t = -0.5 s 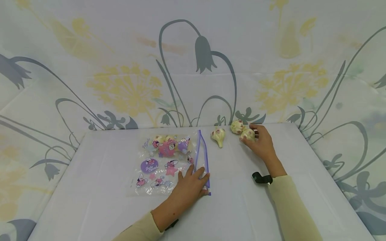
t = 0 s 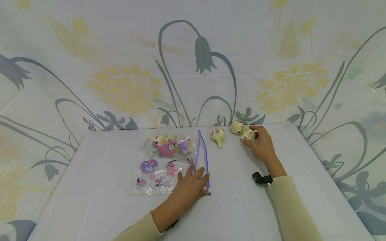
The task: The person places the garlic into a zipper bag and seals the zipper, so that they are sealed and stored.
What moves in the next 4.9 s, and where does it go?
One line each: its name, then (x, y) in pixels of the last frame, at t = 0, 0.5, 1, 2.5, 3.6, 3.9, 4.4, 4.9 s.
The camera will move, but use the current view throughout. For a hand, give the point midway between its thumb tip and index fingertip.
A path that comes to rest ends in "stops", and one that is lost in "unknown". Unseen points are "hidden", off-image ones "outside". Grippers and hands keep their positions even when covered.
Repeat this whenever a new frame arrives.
round white garlic bulb: (248, 135) (249, 133) (246, 132) (224, 139) (210, 150) (207, 151) (204, 152) (197, 151)
right hand: (248, 134) (249, 131) (245, 129) (223, 139) (210, 148) (207, 150) (205, 152) (202, 151)

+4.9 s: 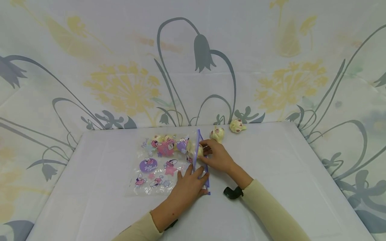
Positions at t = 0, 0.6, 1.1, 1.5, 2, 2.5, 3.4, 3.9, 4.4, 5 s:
round white garlic bulb: (196, 150) (192, 149) (190, 146) (189, 145) (190, 143) stops
right hand: (201, 150) (197, 148) (196, 146) (197, 146) (199, 146) (200, 143) (201, 146) (198, 148) (205, 142) (218, 129)

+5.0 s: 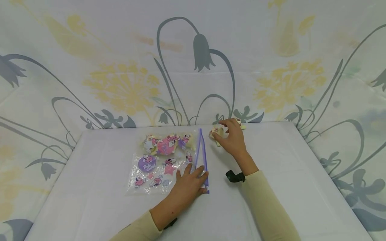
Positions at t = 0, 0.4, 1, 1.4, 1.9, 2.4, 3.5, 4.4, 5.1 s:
white garlic bulb with long stem: (217, 133) (215, 134) (216, 135) (216, 136) (210, 145) (206, 155) (200, 156) (190, 155) (186, 151)
right hand: (217, 129) (216, 133) (216, 135) (216, 137) (211, 144) (208, 154) (202, 155) (198, 155) (195, 155)

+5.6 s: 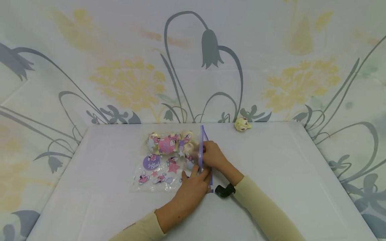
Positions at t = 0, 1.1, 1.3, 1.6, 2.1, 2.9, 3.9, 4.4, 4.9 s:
white garlic bulb with long stem: (188, 149) (182, 153) stops
white garlic bulb with purple spots: (242, 125) (242, 125) (242, 125) (242, 125) (241, 125) (241, 127) (232, 132) (220, 140) (214, 146)
right hand: (197, 154) (207, 146) (214, 136) (227, 126) (238, 123) (244, 126) (233, 132) (221, 139) (214, 146)

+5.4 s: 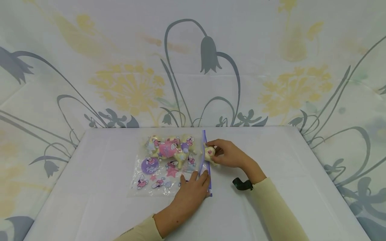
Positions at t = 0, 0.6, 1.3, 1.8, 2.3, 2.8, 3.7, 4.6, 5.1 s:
white garlic bulb with purple spots: (209, 153) (200, 156) (192, 157) (189, 155) (184, 156) stops
left hand: (211, 185) (211, 185) (212, 185) (212, 185) (212, 184) (211, 185) (212, 185) (205, 199) (205, 200)
right hand: (210, 152) (206, 156) (201, 155) (199, 154) (193, 152) (197, 154) (211, 158) (216, 177) (213, 188)

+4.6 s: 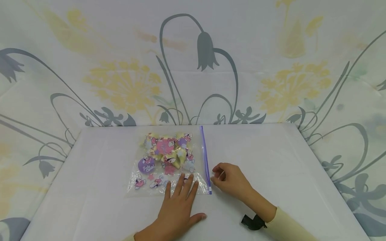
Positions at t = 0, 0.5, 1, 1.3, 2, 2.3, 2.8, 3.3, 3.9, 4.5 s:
left hand: (203, 197) (203, 198) (203, 194) (208, 197) (204, 182) (206, 184) (206, 187) stops
right hand: (214, 176) (211, 186) (208, 185) (207, 183) (206, 181) (206, 184) (207, 187) (205, 184) (207, 164) (207, 150)

